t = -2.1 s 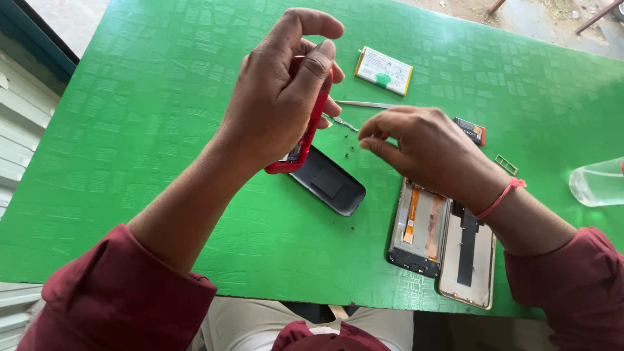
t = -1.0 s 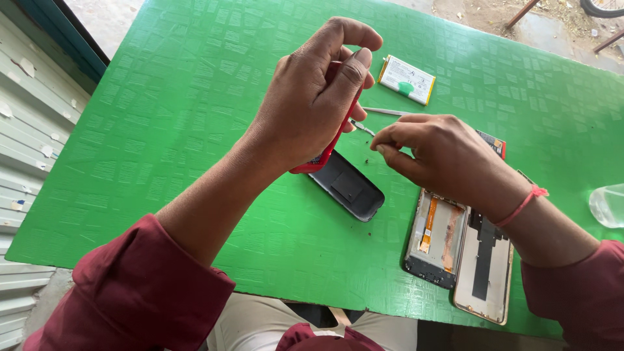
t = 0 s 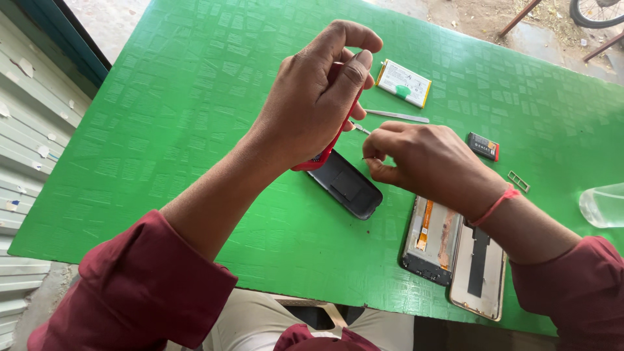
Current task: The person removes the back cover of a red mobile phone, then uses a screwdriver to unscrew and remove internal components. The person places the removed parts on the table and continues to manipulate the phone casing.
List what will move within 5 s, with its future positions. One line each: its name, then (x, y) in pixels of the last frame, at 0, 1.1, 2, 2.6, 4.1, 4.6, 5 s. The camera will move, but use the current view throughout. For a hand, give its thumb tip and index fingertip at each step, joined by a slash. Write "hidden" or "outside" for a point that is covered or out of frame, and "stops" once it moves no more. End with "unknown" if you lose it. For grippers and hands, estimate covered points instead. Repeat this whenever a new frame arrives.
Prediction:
red mobile phone: (338, 125) (333, 136) (333, 134) (343, 126) (386, 126) stops
silver screwdriver with red cap: hidden hidden hidden hidden (479, 189) (437, 201) (426, 208)
left hand: (365, 56)/(377, 45) (368, 59)/(378, 48) (370, 56)/(378, 47) (367, 55)/(380, 49) (366, 67)/(414, 60) (366, 72)/(409, 65) (366, 74)/(408, 65)
right hand: (372, 168)/(377, 161) (367, 165)/(372, 158) (375, 148)/(374, 141) (376, 166)/(378, 158) (483, 201)/(516, 170) (443, 219)/(458, 207) (422, 221)/(450, 221)

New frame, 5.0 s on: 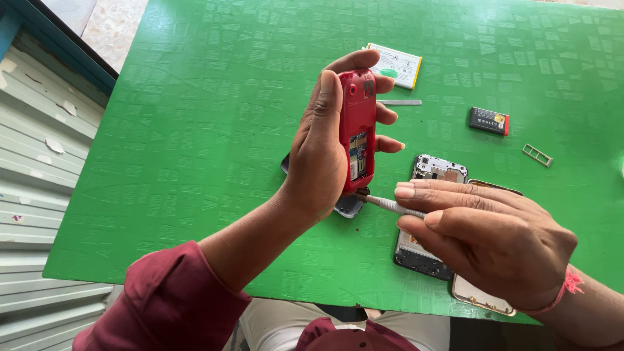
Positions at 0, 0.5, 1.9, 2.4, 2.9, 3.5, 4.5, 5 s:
red mobile phone: (358, 131) (348, 129) (351, 130) (350, 131) (345, 127) (338, 134) (331, 159) (320, 147)
silver screwdriver with red cap: (409, 211) (364, 196) (409, 201) (410, 202) (408, 196) (452, 160) (446, 155) (445, 162)
left hand: (322, 79)/(373, 57) (311, 78)/(357, 54) (318, 83)/(360, 63) (316, 85)/(360, 59) (312, 80)/(351, 52) (357, 133)/(359, 133) (363, 165)/(344, 163) (323, 75)/(353, 92)
right hand: (406, 225)/(436, 223) (401, 227)/(413, 228) (399, 201)/(420, 172) (402, 214)/(426, 184) (422, 207)/(432, 182) (458, 163)/(483, 134) (457, 156)/(477, 131) (450, 163)/(477, 136)

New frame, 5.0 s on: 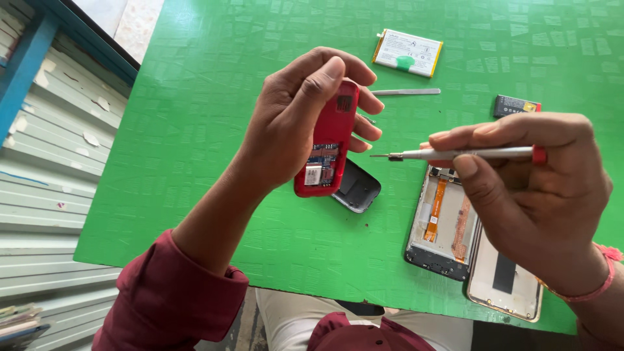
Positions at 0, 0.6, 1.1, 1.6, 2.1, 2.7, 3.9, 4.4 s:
red mobile phone: (330, 138) (326, 135) (330, 133) (331, 122) (348, 111) (375, 140) (398, 163) (395, 168)
silver screwdriver with red cap: (463, 154) (417, 193) (404, 193) (402, 168) (420, 140) (513, 165) (509, 134) (491, 137)
left hand: (331, 63)/(365, 80) (314, 52)/(354, 67) (315, 51)/(358, 66) (327, 65)/(349, 45) (312, 69)/(368, 48) (379, 107)/(393, 133) (401, 137)/(396, 110) (402, 139)/(388, 120)
right hand: (468, 155)/(500, 126) (429, 200)/(450, 175) (419, 209)/(432, 192) (425, 189)/(437, 177) (451, 149)/(462, 137) (544, 138)/(539, 121) (569, 106)/(545, 108) (518, 120)/(524, 98)

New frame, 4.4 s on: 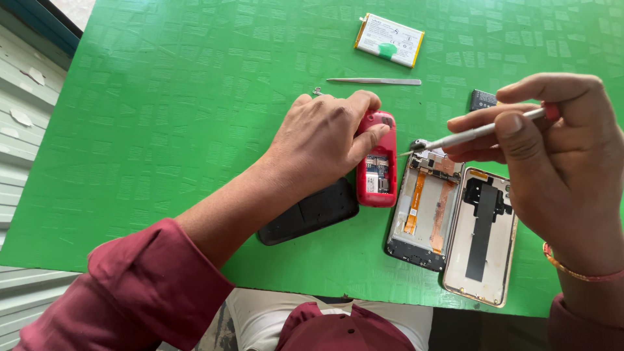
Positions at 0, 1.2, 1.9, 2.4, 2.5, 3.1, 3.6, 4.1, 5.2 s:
silver screwdriver with red cap: (480, 132) (451, 176) (437, 189) hidden hidden hidden hidden (433, 182) (445, 178)
left hand: (386, 130)/(371, 110) (379, 210)/(381, 102) (379, 211)/(378, 100) (380, 214)/(382, 107) (380, 212)/(382, 108) (373, 212)/(377, 112) (383, 206)/(384, 107) (381, 203)/(385, 103) (375, 205)/(381, 102)
right hand: (509, 115)/(514, 93) (424, 190)/(460, 149) (421, 202)/(445, 171) (411, 201)/(427, 172) (411, 199)/(423, 166) (454, 220)/(436, 194) (423, 202)/(447, 154) (418, 205)/(438, 159) (422, 186)/(447, 147)

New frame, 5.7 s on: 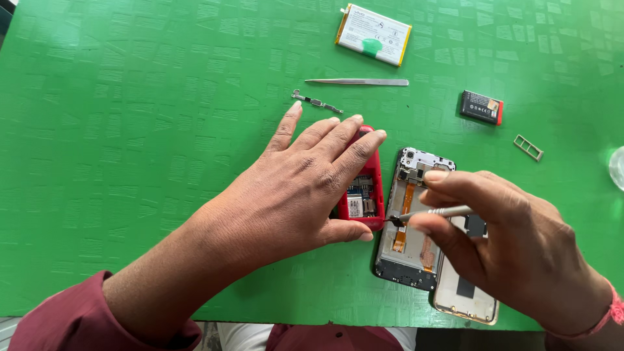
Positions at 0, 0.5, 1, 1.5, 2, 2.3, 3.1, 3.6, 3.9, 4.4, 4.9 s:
silver screwdriver with red cap: (444, 212) (420, 218) (443, 209) (450, 207) (444, 204) (441, 206) (431, 214) (425, 213) (420, 214) (444, 214) (477, 214)
left hand: (370, 238)/(373, 127) (369, 238)/(374, 125) (372, 241)/(373, 128) (373, 239)/(378, 133) (371, 238)/(376, 140) (369, 238)/(375, 140) (369, 235)/(375, 138) (369, 234)/(375, 136) (369, 235)/(374, 138) (368, 237)/(374, 143) (363, 250)/(380, 129)
right hand: (413, 223)/(444, 169) (419, 241)/(419, 212) (415, 219)/(449, 172) (447, 218)/(461, 172) (434, 215)/(453, 174) (433, 220)/(452, 179) (400, 234)/(434, 185) (409, 228)/(433, 193) (410, 225)/(440, 193) (457, 223)/(464, 195) (485, 195)/(506, 160)

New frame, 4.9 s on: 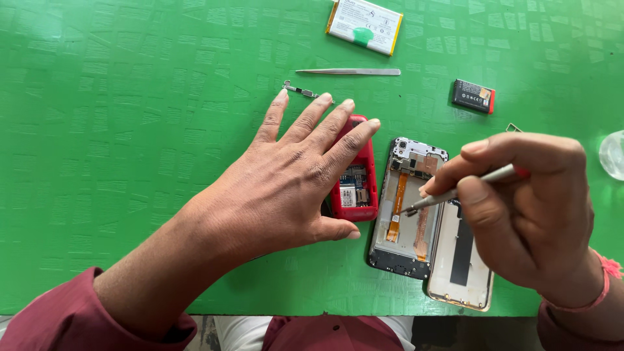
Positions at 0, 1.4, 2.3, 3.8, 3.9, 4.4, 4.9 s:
red mobile phone: (356, 172) (350, 165) (368, 136) (330, 102) (329, 105) (313, 101) (338, 94)
silver screwdriver with red cap: (458, 191) (460, 85) (393, 122) stops
left hand: (354, 238)/(368, 115) (355, 234)/(358, 100) (382, 167)/(386, 74) (350, 120)/(342, 73) (348, 120)/(343, 71) (340, 108)/(309, 47) (327, 95)/outside
right hand: (473, 178)/(492, 142) (435, 105)/(442, 63) (395, 154)/(398, 114) (373, 156)/(376, 145) (372, 155)/(377, 145) (352, 190)/(341, 177) (400, 142)/(391, 115)

